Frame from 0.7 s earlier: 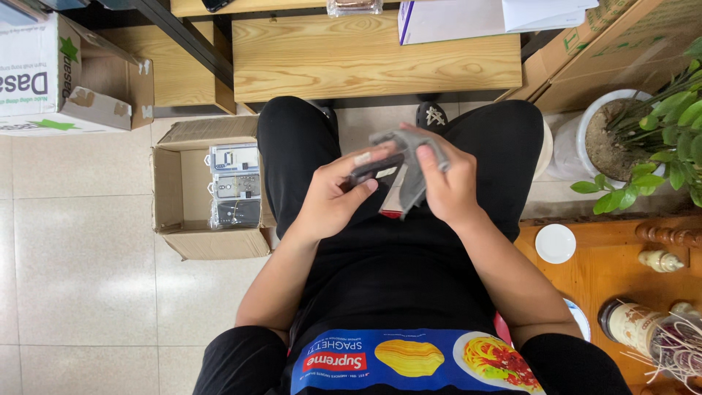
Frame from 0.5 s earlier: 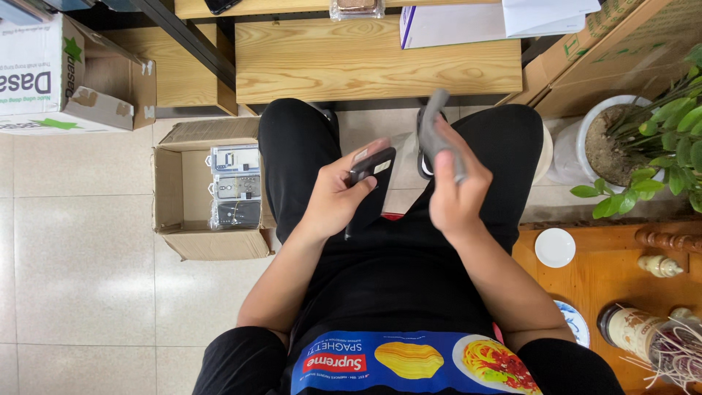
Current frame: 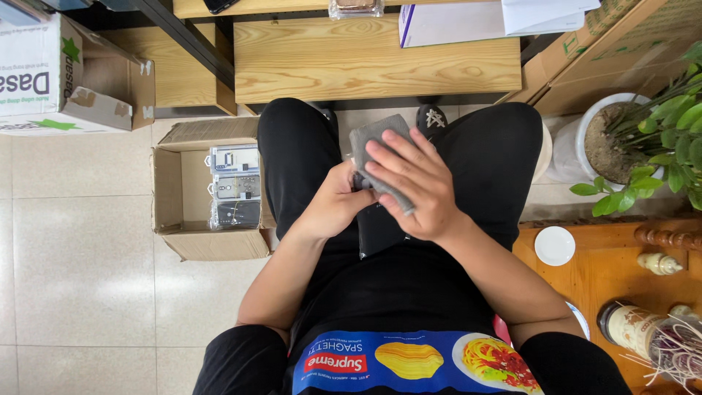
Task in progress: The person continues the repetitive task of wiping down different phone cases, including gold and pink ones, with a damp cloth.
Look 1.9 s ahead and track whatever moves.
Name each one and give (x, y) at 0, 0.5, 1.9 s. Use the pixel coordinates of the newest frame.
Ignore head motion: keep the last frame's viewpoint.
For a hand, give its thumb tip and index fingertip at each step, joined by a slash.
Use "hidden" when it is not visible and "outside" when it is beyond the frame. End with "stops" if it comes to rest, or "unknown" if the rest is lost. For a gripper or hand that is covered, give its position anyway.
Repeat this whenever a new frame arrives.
black phone case: (378, 213) (382, 218) (377, 187)
left hand: (379, 198)/(391, 181) (380, 203)/(388, 175) (383, 192)/(385, 137)
right hand: (380, 203)/(364, 170) (391, 198)/(371, 175) (401, 152)/(398, 123)

